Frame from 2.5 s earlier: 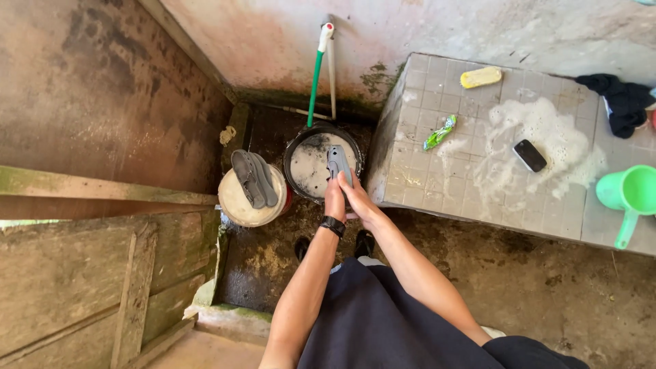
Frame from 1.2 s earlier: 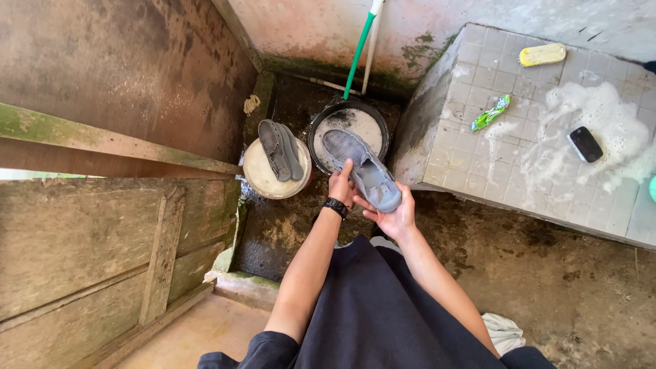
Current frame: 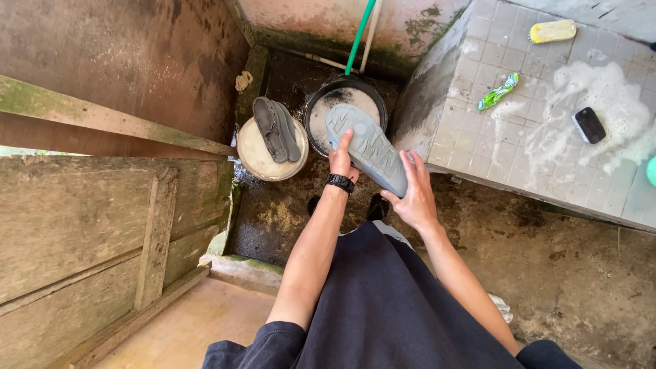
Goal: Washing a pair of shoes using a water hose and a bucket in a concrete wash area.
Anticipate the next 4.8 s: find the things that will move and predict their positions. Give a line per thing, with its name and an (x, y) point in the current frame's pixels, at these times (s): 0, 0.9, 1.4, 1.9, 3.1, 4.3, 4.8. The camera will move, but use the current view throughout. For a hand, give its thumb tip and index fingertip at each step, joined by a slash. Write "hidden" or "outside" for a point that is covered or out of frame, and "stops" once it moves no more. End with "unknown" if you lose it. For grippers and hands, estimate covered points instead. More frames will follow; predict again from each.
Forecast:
grey slip-on shoe: (367, 150) (376, 151) (363, 158) (354, 170) (336, 188) (319, 162) (276, 163)
left hand: (348, 132)/(349, 129) (377, 159)/(368, 152) (368, 187)/(363, 170) (337, 191)/(333, 176) (331, 192)/(333, 188) (306, 182)/(306, 177) (282, 198)/(275, 180)
right hand: (380, 195)/(404, 151) (387, 155)/(394, 158) (384, 169)/(375, 174) (358, 185)/(358, 184) (346, 202)/(346, 190) (333, 174)/(333, 179) (276, 196)/(296, 177)

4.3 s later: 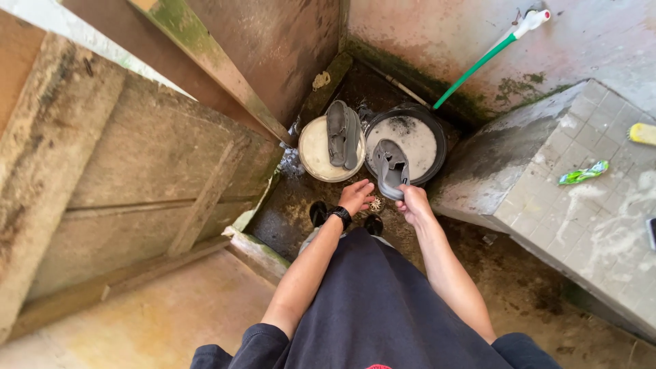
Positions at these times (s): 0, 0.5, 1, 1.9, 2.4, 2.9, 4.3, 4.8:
grey slip-on shoe: (391, 169) (346, 156) (341, 144) (347, 138) (350, 135) (370, 136) (462, 209) (491, 205)
grey slip-on shoe: (338, 134) (338, 134) (338, 134) (338, 134) (336, 133) (347, 129) (423, 186) (406, 192)
grey insoles: (353, 139) (353, 139) (353, 139) hidden hidden hidden hidden (428, 223)
left hand: (371, 184)/(367, 179) (338, 190)/(335, 172) (333, 173)/(329, 163) (343, 153)/(334, 155) (345, 149)/(332, 149) (348, 147)/(347, 141) (427, 220)/(426, 212) (416, 221)/(411, 214)
right hand: (400, 185)/(398, 190) (340, 186)/(360, 175) (342, 163)/(354, 157) (344, 145)/(364, 134) (351, 144)/(351, 144) (369, 145)/(368, 147) (451, 227)/(452, 220) (499, 226)/(518, 206)

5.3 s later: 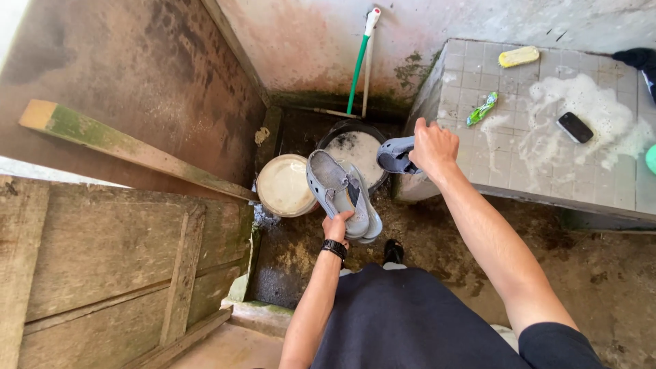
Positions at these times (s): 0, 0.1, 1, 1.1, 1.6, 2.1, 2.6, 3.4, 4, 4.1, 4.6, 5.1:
grey slip-on shoe: (400, 156) (393, 159) (386, 140) (389, 138) (401, 144) (397, 143) (389, 128) (387, 126) (352, 155) (344, 170) (304, 175) (305, 176)
grey slip-on shoe: (335, 190) (333, 191) (337, 184) (339, 180) (366, 160) (366, 158) (344, 172) (345, 178) (333, 179) (325, 186) (288, 186) (289, 185)
grey insoles: (369, 208) (366, 208) (372, 203) (367, 214) (346, 156) (345, 154) (375, 184) (376, 182) (382, 209) (371, 222) hidden hidden
left hand: (349, 211)/(347, 208) (347, 211)/(345, 209) (351, 207)/(348, 204) (352, 206)/(345, 201) (342, 209)/(335, 173) (344, 207)/(333, 172) (355, 190)/(358, 189) (357, 191)/(362, 187) (351, 187)/(351, 188) (344, 189)/(348, 190) (279, 209)/(299, 197) (289, 204)/(303, 200)
right hand: (421, 152)/(425, 131) (414, 154)/(418, 131) (400, 134)/(400, 119) (403, 130)/(403, 116) (412, 139)/(413, 124) (409, 138)/(411, 123) (409, 125)/(414, 108) (405, 125)/(411, 109) (385, 176)/(392, 167) (368, 188)/(376, 178) (314, 212)/(313, 189) (308, 211)/(305, 202)

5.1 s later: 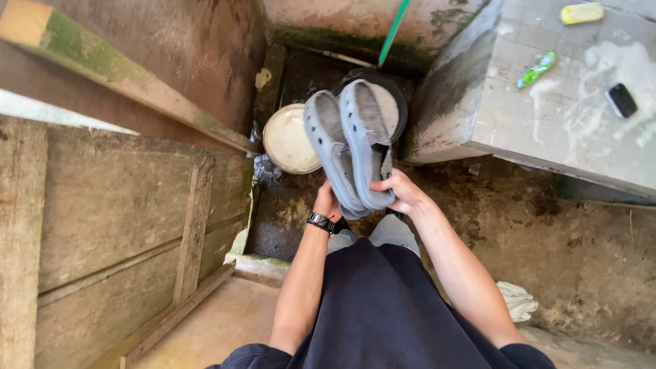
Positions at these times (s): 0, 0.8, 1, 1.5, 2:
grey slip-on shoe: (367, 144) (323, 124) (314, 117) (320, 113) (320, 116)
grey slip-on shoe: (330, 150) (306, 121) (302, 111) (301, 124) (301, 122)
grey insoles: hidden (302, 148) (302, 132) (319, 127) (313, 129)
left hand: (334, 172)/(347, 168) (301, 157)/(298, 156) (303, 143)/(298, 142) (324, 144)/(312, 138) (326, 144)/(309, 142)
right hand: (370, 183)/(363, 172) (324, 149)/(325, 134) (326, 143)/(327, 132) (326, 136)/(325, 118) (323, 136)/(323, 120)

